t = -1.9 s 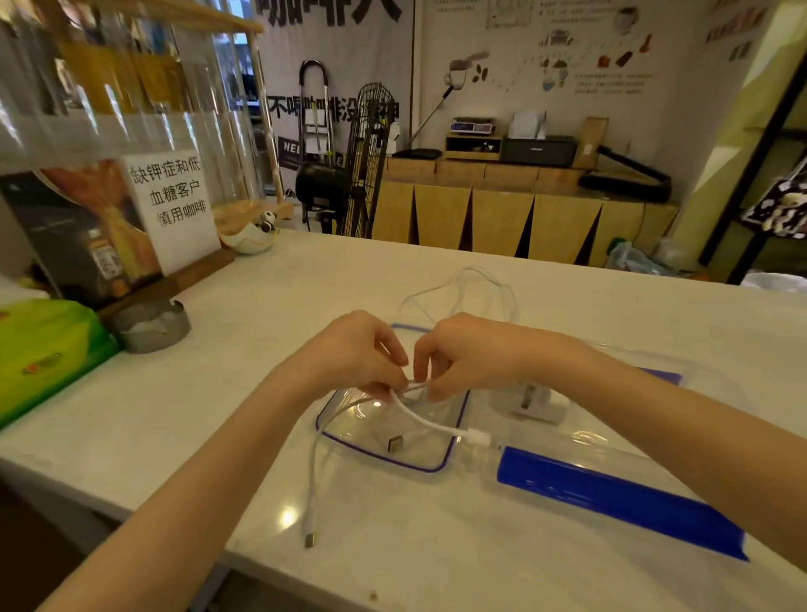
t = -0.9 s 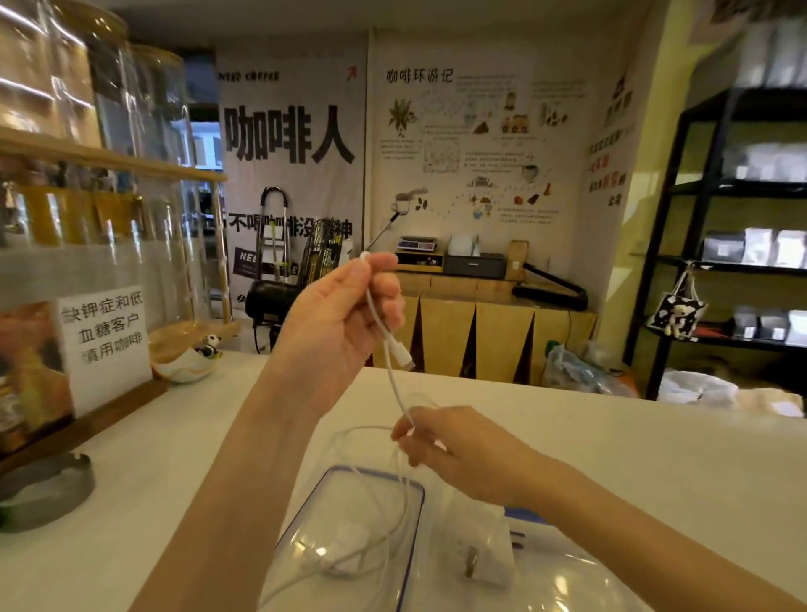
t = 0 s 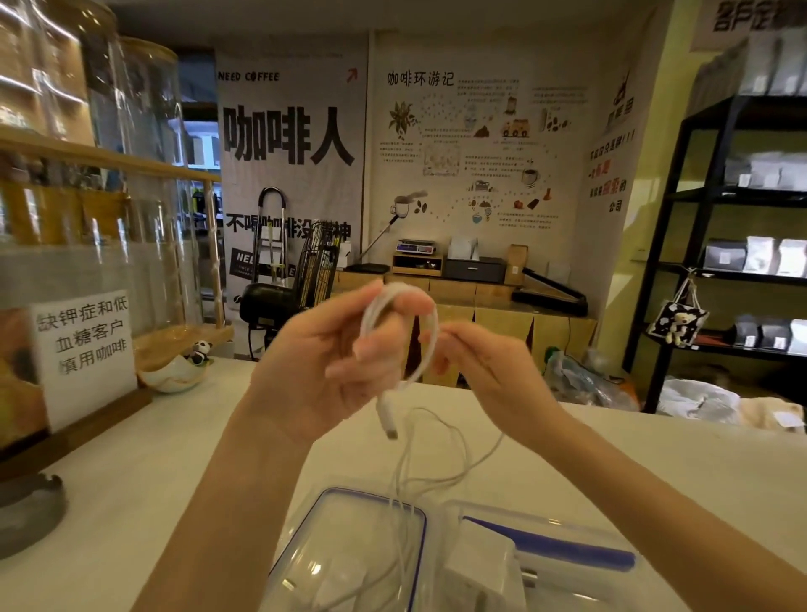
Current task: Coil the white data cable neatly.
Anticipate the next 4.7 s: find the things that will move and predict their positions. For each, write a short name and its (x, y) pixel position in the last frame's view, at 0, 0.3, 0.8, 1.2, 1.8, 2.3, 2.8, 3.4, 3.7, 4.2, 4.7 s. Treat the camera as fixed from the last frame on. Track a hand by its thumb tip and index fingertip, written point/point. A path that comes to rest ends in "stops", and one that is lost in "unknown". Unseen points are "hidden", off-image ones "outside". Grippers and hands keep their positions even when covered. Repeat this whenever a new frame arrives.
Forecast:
white data cable: (422, 331) (353, 370) (395, 369) (364, 339) (311, 329) (380, 345) (358, 332) (377, 378) (389, 366) (359, 333) (419, 423)
left hand: (396, 290)/(436, 311) (343, 274)/(384, 275) (410, 346)/(434, 391) (353, 293)/(401, 303) (295, 276)/(326, 269) (373, 301)/(407, 349) (317, 278)/(360, 270) (405, 346)/(413, 395) (391, 309)/(408, 342) (324, 285)/(364, 284) (468, 354)/(456, 412)
right hand: (436, 342)/(416, 341) (377, 445)/(349, 449) (433, 331)/(419, 318) (401, 357)/(378, 341) (354, 391)/(324, 364) (409, 299)/(395, 294) (374, 380)/(340, 388) (402, 354)/(395, 370) (417, 318)/(398, 325) (374, 407)/(353, 396) (434, 384)/(450, 374)

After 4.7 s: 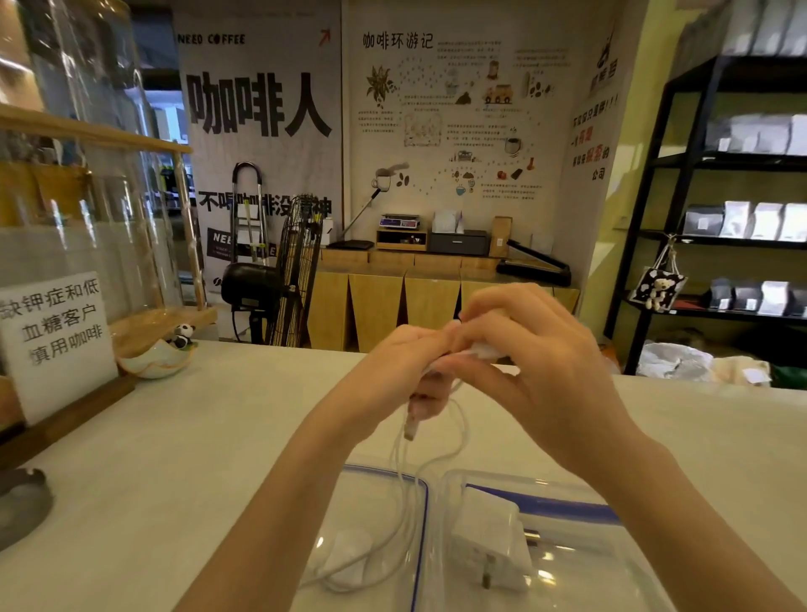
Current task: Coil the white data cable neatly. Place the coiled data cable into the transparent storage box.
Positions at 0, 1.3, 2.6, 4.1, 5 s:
white data cable: (422, 394) (500, 360) (497, 364) (608, 542) (594, 570)
left hand: (469, 321)/(460, 381) (485, 327)/(482, 355) (484, 336)/(487, 375) (616, 507)/(594, 544) (579, 536)/(568, 516)
right hand: (438, 353)/(452, 343) (527, 312)/(518, 319) (504, 334)/(503, 296) (617, 499)/(625, 529) (623, 523)/(604, 501)

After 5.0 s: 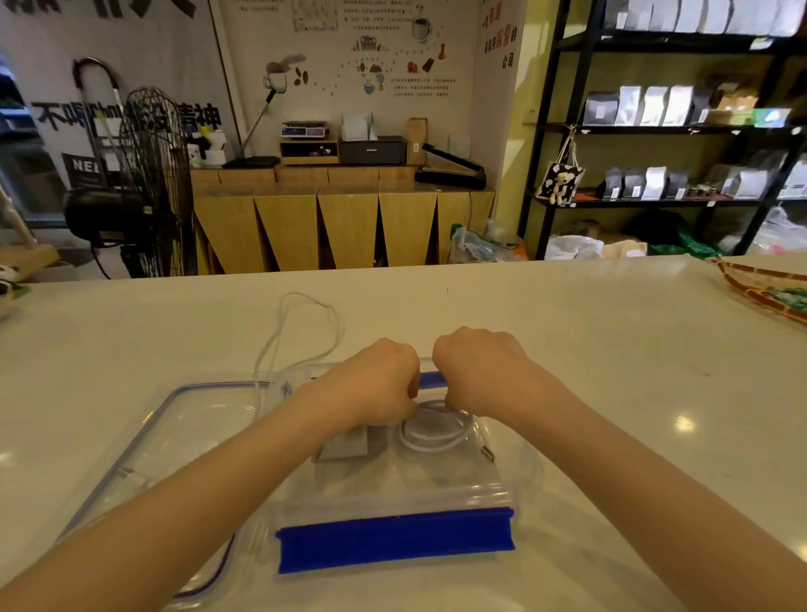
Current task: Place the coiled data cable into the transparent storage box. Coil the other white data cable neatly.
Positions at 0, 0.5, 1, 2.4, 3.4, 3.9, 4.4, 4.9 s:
white data cable: (262, 372) (262, 372) (184, 473) (132, 312) (117, 232) (74, 265) (75, 207) (77, 236)
left hand: (417, 401)/(414, 387) (313, 357)/(330, 352) (167, 481)/(151, 465) (85, 171)/(120, 165) outside/(12, 93) (75, 188)/(114, 215) (6, 122)/(19, 141) (88, 156)/(124, 183)
right hand: (455, 383)/(444, 369) (411, 357)/(415, 355) (189, 426)/(184, 422) (123, 373)/(95, 319) (165, 290)/(137, 300) (63, 273)/(12, 286) (118, 208)/(82, 197) (40, 338)/(5, 340)

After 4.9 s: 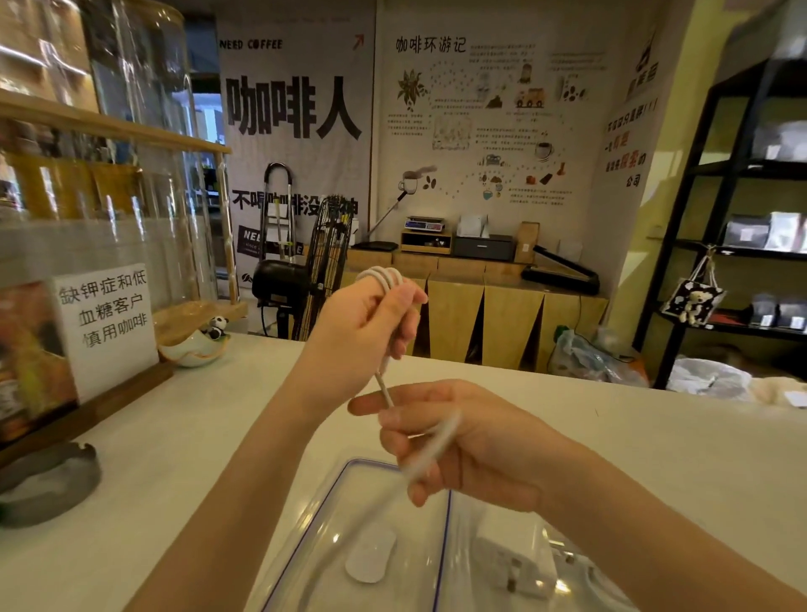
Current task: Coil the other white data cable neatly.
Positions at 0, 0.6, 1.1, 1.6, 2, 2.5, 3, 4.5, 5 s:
white data cable: (383, 341) (409, 362) (374, 308) (391, 308) (415, 363) (378, 327) (421, 359) (534, 364) (493, 380)
left hand: (408, 286)/(426, 307) (432, 336)/(431, 397) (372, 253)/(405, 279) (422, 302)/(442, 324) (442, 313)/(424, 383) (346, 258)/(376, 276) (460, 335)/(464, 389) (539, 344)/(534, 359) (494, 351)/(492, 371)
right hand: (370, 425)/(335, 418) (459, 312)/(445, 310) (397, 371)/(366, 350) (408, 405)/(380, 410) (456, 329)/(443, 332) (404, 395)/(374, 383) (445, 390)/(437, 395) (565, 292)/(544, 323) (503, 351)/(494, 364)

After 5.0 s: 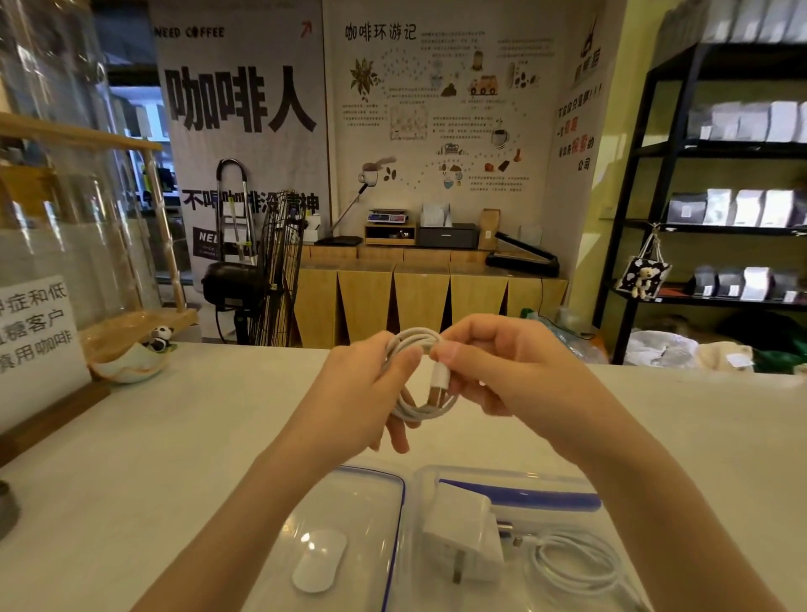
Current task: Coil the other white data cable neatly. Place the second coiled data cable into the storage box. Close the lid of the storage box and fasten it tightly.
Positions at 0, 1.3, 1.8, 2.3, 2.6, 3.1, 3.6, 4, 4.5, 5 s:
white data cable: (421, 375) (435, 505) (531, 539) (534, 596) (540, 605) outside stops
clear plastic lid with blue rim: (325, 555) (325, 555) (325, 555) (325, 555) (325, 555) (325, 555) (325, 555) (316, 573) (297, 449) (456, 394)
left hand: (424, 344)/(426, 365) (458, 480)/(447, 506) (535, 510)/(526, 514) (529, 583)/(506, 575) (529, 588)/(499, 603) (536, 578)/(514, 605) (277, 515)/(292, 497) (228, 542)/(240, 519) (229, 410)/(246, 385) (419, 461)/(429, 396)
right hand: (428, 344)/(420, 358) (460, 490)/(523, 527) (545, 515)/(544, 520) (550, 598)/(560, 602) (543, 600)/(542, 577) (519, 535)/(516, 534) (367, 450)/(369, 444) (388, 470)/(389, 465) (399, 361)/(400, 369) (578, 315)/(540, 334)

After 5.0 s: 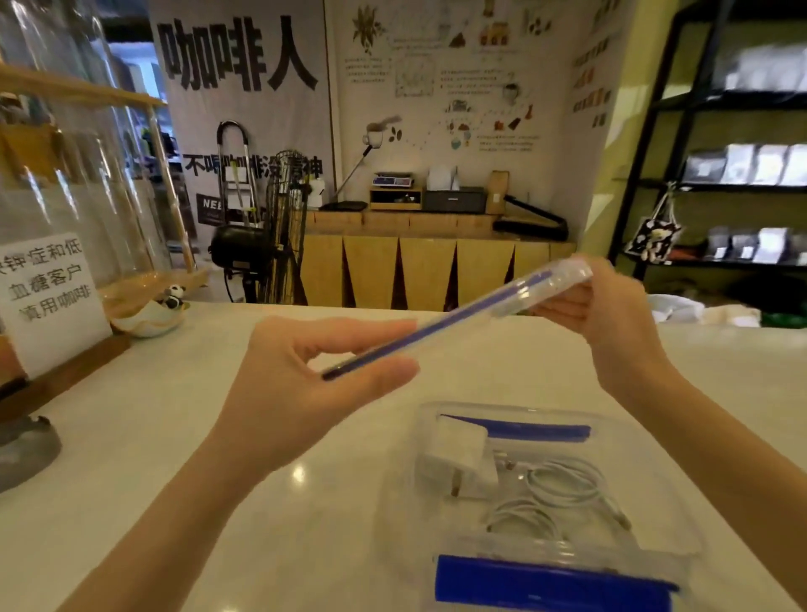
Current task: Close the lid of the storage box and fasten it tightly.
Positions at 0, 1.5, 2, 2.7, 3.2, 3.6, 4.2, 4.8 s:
clear plastic lid with blue rim: (454, 318) (550, 476) (547, 472) (542, 471) (549, 480) (551, 475) (532, 462) (534, 462)
left hand: (419, 369)/(428, 315) (535, 569)/(539, 506) (534, 565)/(532, 501) outside/(524, 501) (540, 575)/(540, 506) (549, 565)/(545, 510) (508, 404)/(488, 422) (506, 395)/(503, 400)
right hand: (575, 254)/(538, 273) (648, 433)/(630, 408) (643, 434)/(628, 409) outside/(571, 516) (622, 561)/(574, 507) (617, 546)/(572, 510) (527, 399)/(528, 414) (529, 393)/(519, 402)

